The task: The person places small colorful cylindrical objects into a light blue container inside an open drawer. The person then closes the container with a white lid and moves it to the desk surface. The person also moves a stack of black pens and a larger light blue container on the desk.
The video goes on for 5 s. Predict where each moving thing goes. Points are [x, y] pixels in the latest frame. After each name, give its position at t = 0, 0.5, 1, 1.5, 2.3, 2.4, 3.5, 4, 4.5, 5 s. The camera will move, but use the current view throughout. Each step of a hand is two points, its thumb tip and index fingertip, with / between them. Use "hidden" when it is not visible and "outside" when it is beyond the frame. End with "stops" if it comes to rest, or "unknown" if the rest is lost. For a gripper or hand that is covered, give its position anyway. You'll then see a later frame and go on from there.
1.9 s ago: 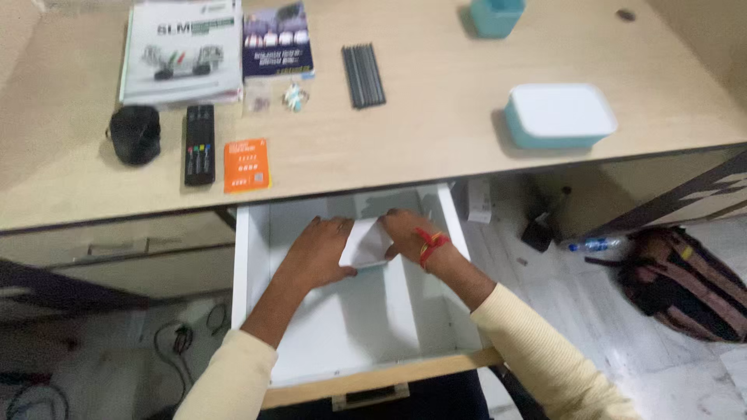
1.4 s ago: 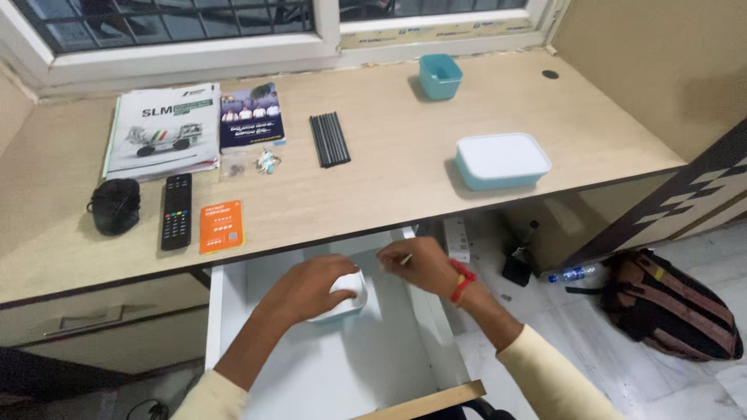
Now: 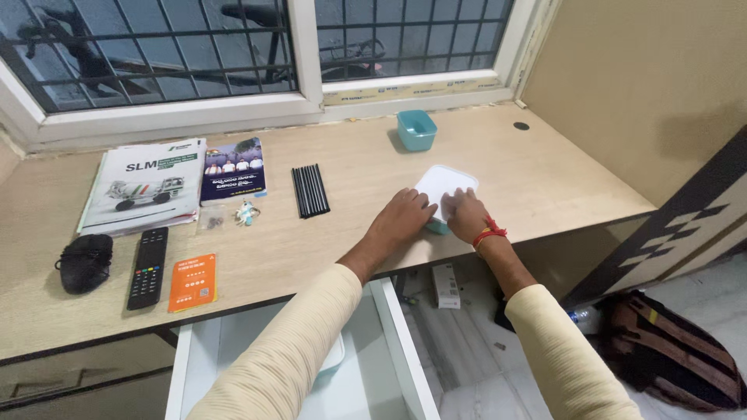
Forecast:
small light blue container with white lid: [333, 356] [333, 356] [333, 356] [333, 356] [333, 356] [333, 356] [333, 356] [317, 344] [321, 339] [324, 343]
large light blue container with white lid: [445, 195] [394, 177] [371, 156] [356, 148] [353, 144] [354, 144] [356, 158] stops
left hand: [427, 216]/[432, 210] [381, 203]/[392, 188] [366, 183]/[369, 177] [349, 174]/[355, 165] [342, 185]/[352, 156] [344, 177]/[353, 153] [270, 249]/[274, 245] [269, 358]/[257, 347] [279, 367]/[274, 372] [279, 368]/[278, 377]
right hand: [450, 210]/[445, 202] [417, 188]/[398, 177] [400, 184]/[380, 170] [384, 176]/[364, 159] [379, 172]/[362, 156] [379, 173]/[362, 157] [361, 236]/[333, 210] [333, 334]/[329, 328] [330, 331]/[332, 323] [331, 335]/[334, 324]

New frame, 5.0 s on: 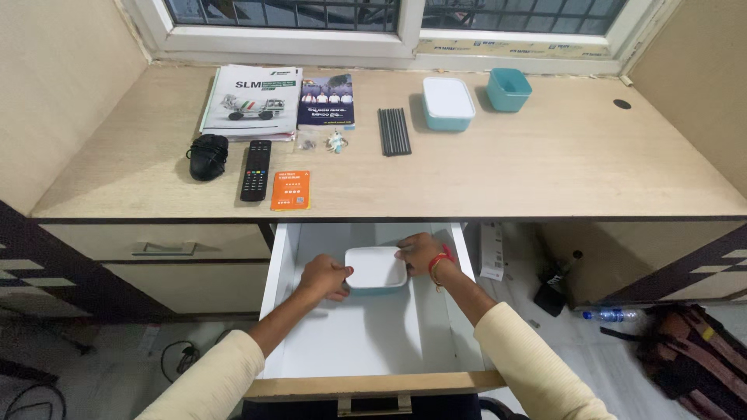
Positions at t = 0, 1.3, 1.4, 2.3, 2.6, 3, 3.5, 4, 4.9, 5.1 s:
small light blue container with white lid: [376, 271] [402, 237] [413, 221] [477, 185] [490, 173] [498, 153] [500, 126] [492, 103] [483, 95] [482, 97]
left hand: [351, 269]/[347, 277] [376, 207]/[374, 218] [388, 190]/[386, 204] [473, 175]/[466, 177] [484, 179]/[484, 182] [490, 169]/[483, 151] [484, 160]/[491, 126] [478, 135]/[485, 106] [468, 124]/[475, 94] [465, 125]/[474, 96]
right hand: [396, 255]/[398, 248] [443, 243]/[435, 239] [444, 247]/[451, 212] [486, 213]/[495, 185] [494, 197]/[503, 171] [510, 173]/[510, 149] [506, 146]/[509, 125] [500, 119]/[499, 102] [511, 111]/[500, 90] [519, 105]/[512, 79]

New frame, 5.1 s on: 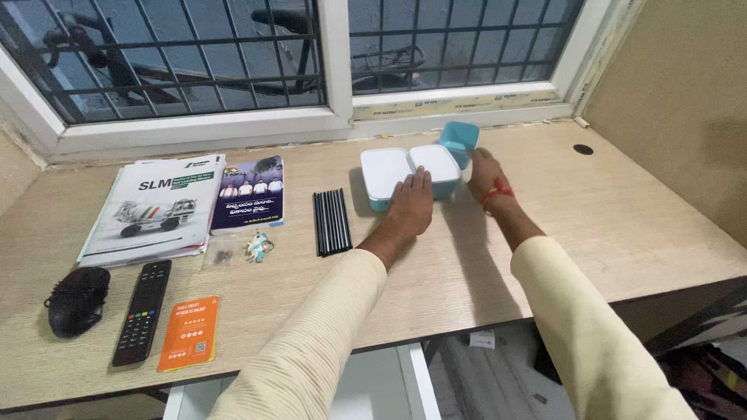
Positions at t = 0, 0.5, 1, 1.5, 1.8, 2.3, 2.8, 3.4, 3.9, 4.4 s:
open teal container: [460, 141] [458, 138] [482, 161] [482, 186] [476, 203] [421, 221] [409, 224] [412, 219] stops
left hand: [420, 206]/[425, 170] [421, 203]/[423, 168] [427, 200]/[424, 167] [411, 209]/[409, 176] [387, 217]/[382, 183] [346, 243]/[335, 207] [301, 289]/[290, 250] [314, 277]/[303, 241] [327, 256]/[318, 230] [323, 252]/[316, 228]
right hand: [480, 174]/[467, 145] [465, 156]/[469, 152] [493, 174]/[497, 170] [492, 204]/[496, 201] [484, 226]/[484, 218] [419, 247]/[411, 239] [398, 244]/[395, 246] [357, 260]/[351, 250] [331, 257]/[329, 228] [324, 256]/[321, 229]

